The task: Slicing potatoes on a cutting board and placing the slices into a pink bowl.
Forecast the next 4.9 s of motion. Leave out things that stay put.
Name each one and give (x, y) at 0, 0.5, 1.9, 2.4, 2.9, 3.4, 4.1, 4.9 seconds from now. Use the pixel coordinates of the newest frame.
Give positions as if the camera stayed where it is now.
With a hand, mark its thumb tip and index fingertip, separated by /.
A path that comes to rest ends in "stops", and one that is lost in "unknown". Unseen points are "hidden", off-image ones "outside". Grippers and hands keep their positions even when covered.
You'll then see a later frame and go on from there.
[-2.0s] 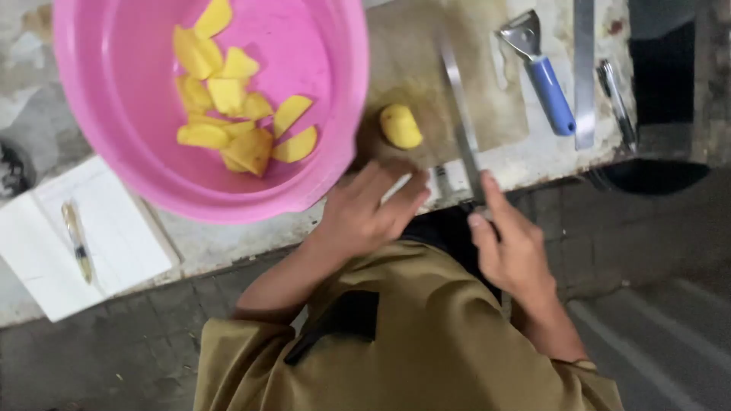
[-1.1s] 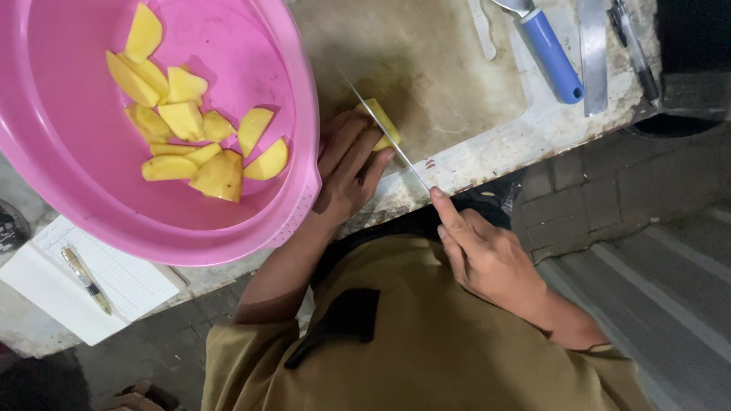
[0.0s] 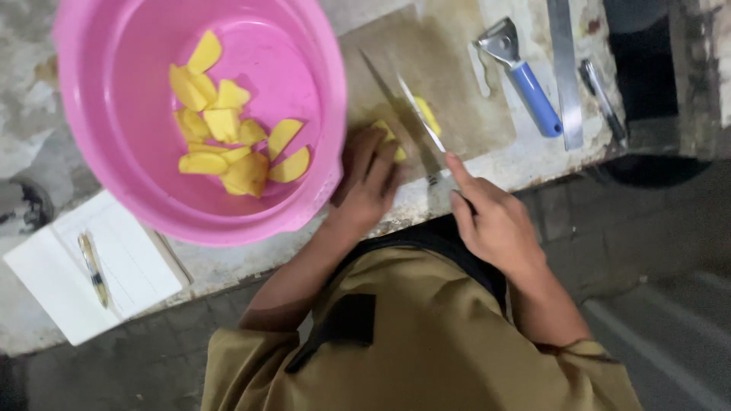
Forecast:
kitchen knife: (434, 137) (332, 169) (412, 162) (410, 160) (397, 144) (438, 136) (324, 166) (460, 149)
peeled potato piece: (388, 140) hidden (388, 135) (391, 121) (389, 124) (375, 144) stops
potato slice: (427, 115) (333, 111) (186, 108) (186, 108) (186, 108) (186, 108) (186, 108) hidden
potato slice: hidden hidden hidden hidden hidden (440, 117) (315, 106) (178, 118)
left hand: (410, 167)/(399, 141) (349, 199)/(318, 158) (403, 155)/(396, 138) (402, 145)/(398, 129) (397, 145)/(393, 128) (410, 195)/(414, 178) (286, 174)/(240, 159) (393, 243)/(397, 236)
right hand: (457, 195)/(449, 156) (396, 207)/(361, 201) (445, 235)/(436, 198) (444, 227)/(430, 186) (431, 207)/(417, 168) (460, 199)/(451, 169) (387, 200)/(359, 195) (484, 221)/(484, 183)

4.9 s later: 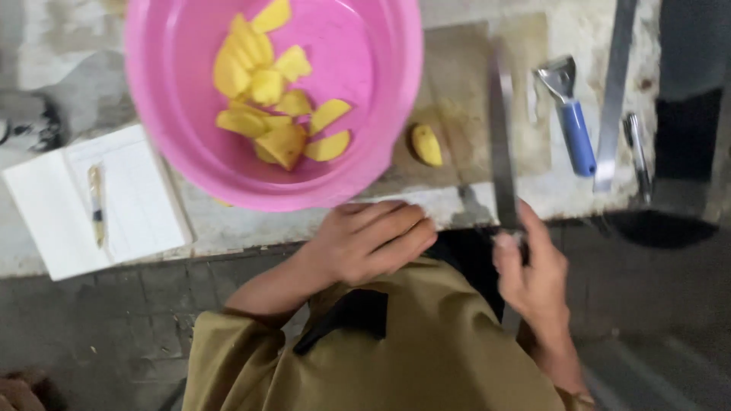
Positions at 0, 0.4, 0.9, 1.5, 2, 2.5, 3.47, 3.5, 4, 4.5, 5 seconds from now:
kitchen knife: (503, 166) (461, 177) (455, 172) (450, 164) (441, 155) (454, 161) (544, 163) (541, 164) (536, 151) (487, 152) (466, 161)
peeled potato piece: (426, 145) (438, 142) (439, 134) (437, 131) (438, 127) (445, 140) (415, 134) (415, 134) (415, 134) (415, 134) (443, 126)
potato slice: hidden hidden hidden hidden hidden (443, 141) (483, 119) (486, 120) (389, 124) (224, 81) (224, 81)
left hand: (430, 238)/(438, 231) (442, 170)/(441, 149) (447, 152)/(449, 138) (446, 150)/(445, 136) (441, 145)/(445, 129) (449, 173)/(451, 158) (473, 149)/(486, 101) (472, 148)/(486, 101) (346, 156)/(361, 126) (410, 243)/(415, 232) (441, 148)/(443, 123)
right hand: (510, 239)/(518, 203) (474, 246)/(477, 207) (473, 245)/(471, 204) (471, 232)/(465, 190) (460, 218)/(456, 175) (475, 223)/(466, 187) (528, 229)/(552, 199) (526, 229)/(550, 201) (526, 216)/(555, 180) (494, 199)/(501, 163) (485, 218)/(482, 184)

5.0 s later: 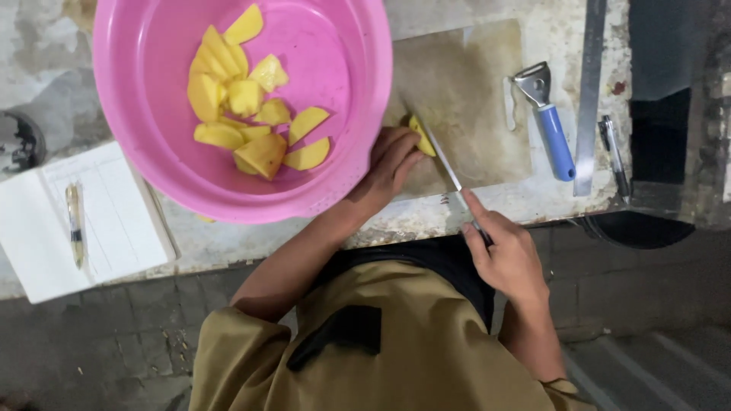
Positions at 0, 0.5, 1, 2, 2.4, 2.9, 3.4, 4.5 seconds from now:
kitchen knife: (448, 169) (456, 161) (453, 158) (445, 157) (438, 152) (430, 147) (475, 153) (480, 169)
peeled potato piece: (420, 137) (433, 127) (430, 128) (424, 123) (429, 123) (428, 128) (441, 130) (438, 162)
left hand: (420, 158)/(421, 134) (431, 149)/(427, 134) (436, 146)/(430, 128) (432, 140)/(428, 124) (431, 139)/(428, 124) (432, 148)/(425, 130) (441, 161)/(432, 125) (441, 185)/(433, 143)
right hand: (468, 224)/(464, 191) (476, 224)/(476, 186) (477, 223)/(476, 184) (474, 221)/(466, 183) (468, 211)/(460, 173) (456, 204)/(446, 168) (488, 216)/(496, 176) (483, 225)/(494, 191)

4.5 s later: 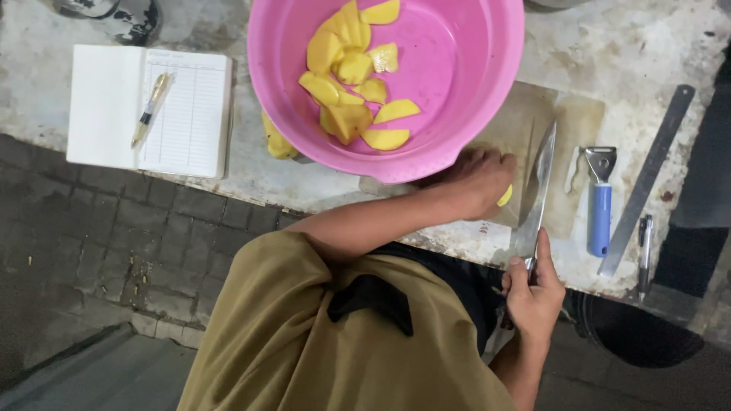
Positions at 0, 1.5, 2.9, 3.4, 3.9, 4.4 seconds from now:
kitchen knife: (539, 210) (532, 189) (527, 203) (531, 196) (524, 180) (521, 172)
peeled potato chunk with brown spots: (348, 122) (355, 89) (518, 174) stops
left hand: (494, 212)/(503, 173) (360, 102)/(364, 62) (524, 191)/(528, 179) (526, 190)/(529, 178) (520, 189)/(528, 178) (527, 190)/(531, 178)
right hand: (522, 261)/(544, 233) (516, 247)/(545, 221) (525, 270)/(535, 237) (532, 265)/(544, 226) (523, 247)/(534, 208) (516, 231)/(526, 195)

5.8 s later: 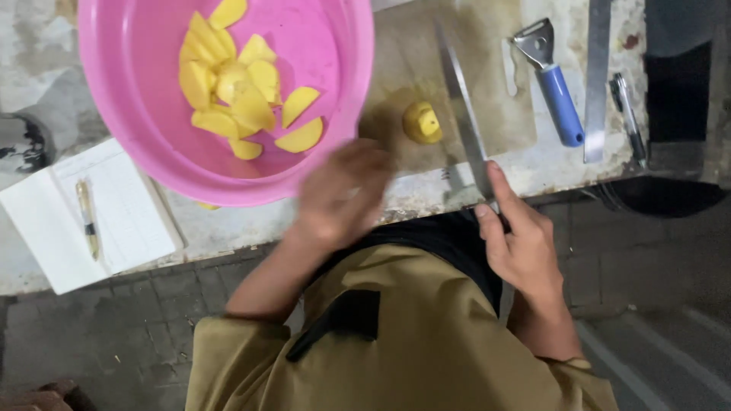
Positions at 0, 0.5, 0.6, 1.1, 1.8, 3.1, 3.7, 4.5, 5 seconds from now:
kitchen knife: (468, 137) (453, 136) (451, 138) (447, 133) (436, 135) (445, 142) (438, 116) (448, 137) (434, 108)
peeled potato chunk with brown spots: (423, 122) (434, 105) (437, 102) (428, 114) (439, 95) (428, 114) (430, 111) (430, 111) (422, 116)
left hand: (384, 203)/(387, 185) (443, 126)/(447, 120) (444, 120)/(442, 112) (424, 145)/(423, 135) (442, 111)/(441, 105) (436, 126)/(431, 120) (443, 117)/(437, 108) (444, 113)/(439, 101) (446, 111)/(441, 102)
right hand: (484, 207)/(492, 165) (470, 210)/(473, 170) (471, 209)/(468, 170) (472, 204)/(466, 160) (461, 219)/(457, 165) (471, 225)/(471, 172) (465, 193)/(459, 140) (478, 214)/(476, 161) (458, 174)/(450, 133)

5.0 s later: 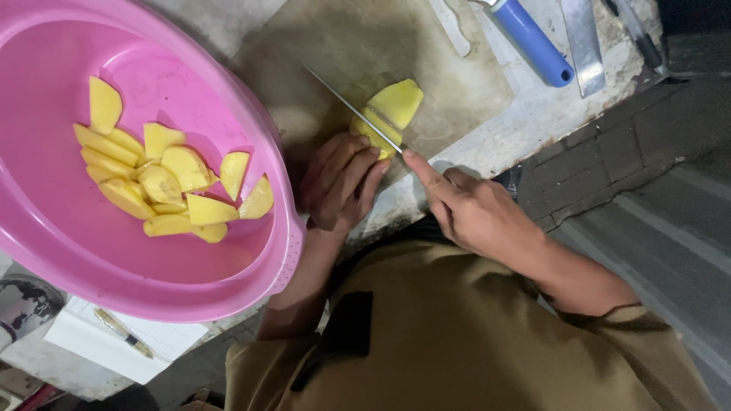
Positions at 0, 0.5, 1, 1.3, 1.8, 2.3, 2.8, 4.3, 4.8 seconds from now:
kitchen knife: (379, 132) (420, 152) (395, 217) (504, 128) (528, 126) (500, 114) (445, 140) (388, 160) (398, 153)
potato slice: (396, 103) (396, 103) (396, 103) (396, 103) (337, 143) (274, 186) (220, 192) stops
potato slice: (384, 126) (412, 105) (320, 122) (278, 133) (215, 150) stops
left hand: (389, 160)/(379, 151) (408, 202)/(401, 190) (340, 214)/(345, 233) (262, 218)/(239, 221) (431, 101)/(423, 85) (232, 280)/(216, 272) (383, 254)/(392, 245) (377, 185)/(376, 182) (385, 195)/(384, 183)
right hand: (434, 196)/(408, 158) (475, 209)/(441, 188) (466, 261)/(450, 260) (536, 210)/(541, 195) (544, 203)/(556, 174) (528, 193)/(538, 160) (486, 221)/(482, 182) (443, 222)/(412, 187) (445, 205)/(423, 173)

